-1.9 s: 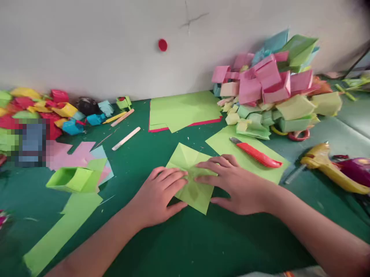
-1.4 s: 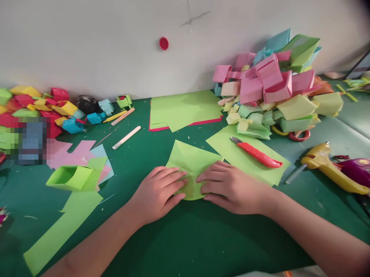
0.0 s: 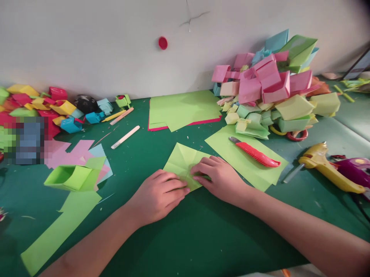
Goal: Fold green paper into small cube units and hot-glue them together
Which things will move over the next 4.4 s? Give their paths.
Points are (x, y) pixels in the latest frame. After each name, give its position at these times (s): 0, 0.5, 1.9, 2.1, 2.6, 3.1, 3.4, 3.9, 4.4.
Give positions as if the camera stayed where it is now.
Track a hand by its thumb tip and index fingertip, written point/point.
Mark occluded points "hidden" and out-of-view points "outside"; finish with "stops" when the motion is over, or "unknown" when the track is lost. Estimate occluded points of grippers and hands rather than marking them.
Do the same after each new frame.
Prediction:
left hand: (183, 195)/(192, 191) (183, 198)/(192, 193) (182, 199)/(190, 196) (181, 199)/(184, 199) (176, 188)/(183, 187) (177, 191)/(186, 185) stops
right hand: (196, 175)/(193, 175) (196, 175)/(195, 179) (217, 183)/(219, 189) (222, 177)/(214, 180) (218, 177)/(206, 177) (210, 194)/(197, 181) (213, 189)/(195, 183) (216, 186)/(198, 188) (209, 186)/(203, 188)

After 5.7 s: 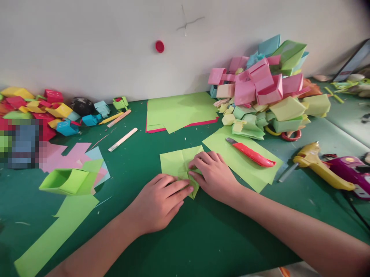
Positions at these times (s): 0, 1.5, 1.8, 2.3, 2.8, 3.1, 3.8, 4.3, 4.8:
left hand: (182, 200)/(194, 189) (184, 215)/(198, 196) (184, 214)/(198, 196) (183, 213)/(196, 198) (180, 206)/(189, 202) (178, 198)/(177, 202) (184, 200)/(189, 188) (186, 203)/(197, 190) (188, 212)/(201, 192)
right hand: (191, 171)/(191, 169) (204, 190)/(199, 194) (211, 175)/(208, 180) (220, 155)/(219, 162) (217, 162)/(209, 164) (216, 172)/(212, 177) (199, 179)/(188, 169) stops

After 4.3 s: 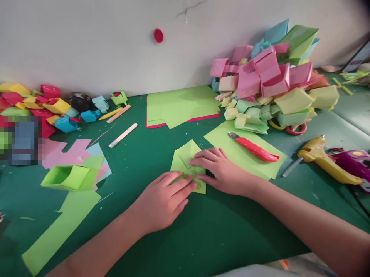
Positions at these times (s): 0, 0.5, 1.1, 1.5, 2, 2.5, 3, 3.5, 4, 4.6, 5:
green origami paper square: (189, 167) (189, 167) (189, 167) (189, 167) (189, 167) (189, 167) (189, 167) (189, 168) (190, 167) (190, 167) (194, 175)
left hand: (187, 198)/(198, 185) (189, 206)/(202, 187) (191, 208)/(203, 187) (191, 208)/(207, 191) (192, 208)/(206, 191) (191, 208)/(207, 192) (190, 207)/(207, 192) (190, 207)/(206, 193) (189, 207)/(206, 193) (190, 208)/(206, 194) (182, 219)/(200, 208)
right hand: (198, 176)/(188, 165) (197, 175)/(188, 165) (197, 175)/(188, 164) (197, 175)/(188, 164) (197, 175)/(187, 165) (201, 180)/(187, 165) (208, 161)/(199, 147) (203, 168)/(197, 146) (208, 149)/(206, 134) (210, 153)/(200, 140) (227, 157)/(195, 153)

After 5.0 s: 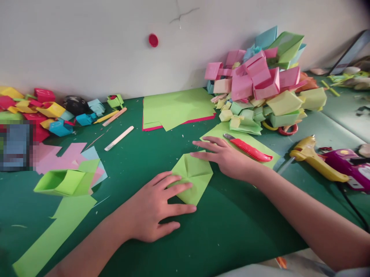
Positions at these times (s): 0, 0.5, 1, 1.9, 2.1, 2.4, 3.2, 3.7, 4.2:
green origami paper square: (191, 177) (192, 179) (193, 177) (192, 186) (191, 184) (190, 184) (189, 181) stops
left hand: (179, 221)/(196, 210) (175, 216)/(190, 209) (174, 192)/(175, 190) (173, 187)/(182, 174) (174, 185)/(183, 176) (173, 183)/(182, 177) (185, 203)/(187, 186) (180, 197)/(184, 194) (180, 198)/(184, 196)
right hand: (223, 158)/(192, 155) (216, 167)/(195, 168) (211, 168)/(196, 167) (212, 173)/(188, 169) (209, 173)/(186, 171) (209, 172)/(186, 172) (210, 174)/(189, 168) (210, 173)/(190, 166) (210, 171)/(190, 165)

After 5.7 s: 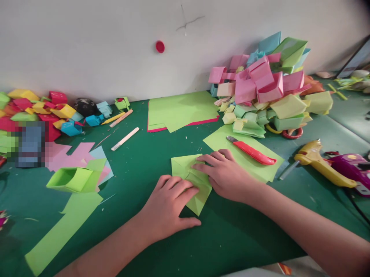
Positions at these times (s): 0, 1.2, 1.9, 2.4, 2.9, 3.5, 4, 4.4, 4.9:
left hand: (204, 224)/(199, 191) (188, 188)/(187, 191) (191, 206)/(187, 195) (184, 202)/(188, 195) (184, 201)/(190, 194) (178, 195)/(189, 191) (178, 192)/(189, 191) (177, 191)/(193, 187) (182, 201)/(195, 190)
right hand: (212, 174)/(194, 168) (205, 185)/(190, 177) (197, 193)/(190, 177) (194, 192)/(189, 176) (194, 187)/(190, 175) stops

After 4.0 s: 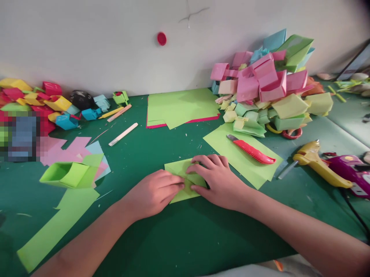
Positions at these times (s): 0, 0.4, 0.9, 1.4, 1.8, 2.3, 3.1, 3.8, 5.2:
left hand: (177, 190)/(188, 189) (176, 189)/(192, 185) (181, 199)/(194, 187) (176, 202)/(191, 189) (178, 205)/(192, 186) (177, 199)/(192, 194) (177, 194)/(194, 189) (179, 198)/(187, 196) (175, 192)/(184, 199)
right hand: (193, 185)/(188, 173) (193, 185)/(189, 174) (195, 184)/(189, 174) (194, 185)/(189, 174) (195, 184)/(190, 174) (194, 184)/(190, 174) (194, 184)/(190, 175) (189, 221)/(175, 206) (183, 223)/(171, 209)

